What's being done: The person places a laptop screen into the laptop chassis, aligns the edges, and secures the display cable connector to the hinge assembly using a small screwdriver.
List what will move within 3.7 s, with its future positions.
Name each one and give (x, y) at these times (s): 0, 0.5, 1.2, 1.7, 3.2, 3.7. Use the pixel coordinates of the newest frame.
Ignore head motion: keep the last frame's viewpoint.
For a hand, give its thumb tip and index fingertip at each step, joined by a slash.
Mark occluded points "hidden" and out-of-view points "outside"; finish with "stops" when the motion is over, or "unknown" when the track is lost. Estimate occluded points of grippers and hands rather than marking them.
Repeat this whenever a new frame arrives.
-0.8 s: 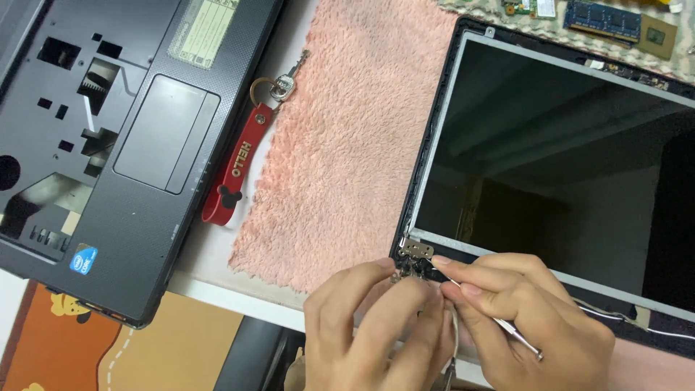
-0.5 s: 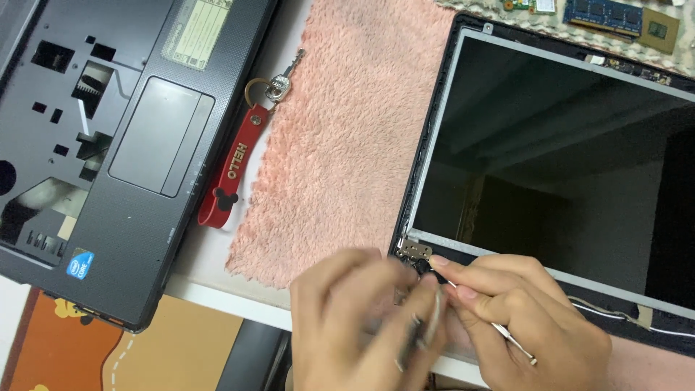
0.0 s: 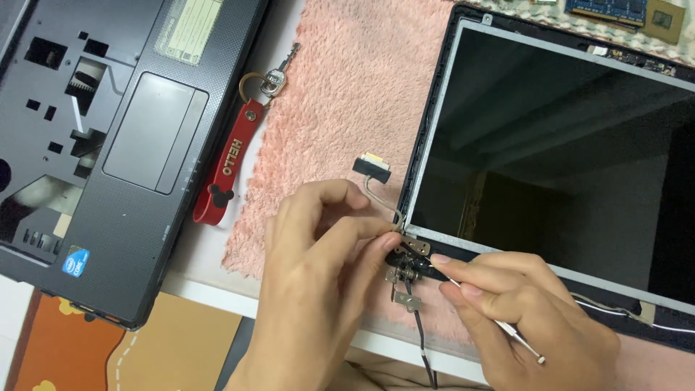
small silver screwdriver: (502, 324) (502, 330) (478, 344) (480, 353) hidden (452, 319)
grey display cable with black connector: (369, 189) (391, 270) (354, 232) (366, 212) (474, 216) (470, 217)
left hand: (390, 239)/(390, 234) (428, 284)/(408, 296) (398, 259)/(392, 255) (396, 263)/(394, 259) (399, 269)/(413, 250) (406, 282)/(408, 256)
right hand: (443, 285)/(456, 304) (456, 287)/(441, 314) (436, 305)/(432, 269) (438, 320)/(438, 269) (433, 338)/(431, 312) (441, 339)/(437, 284)

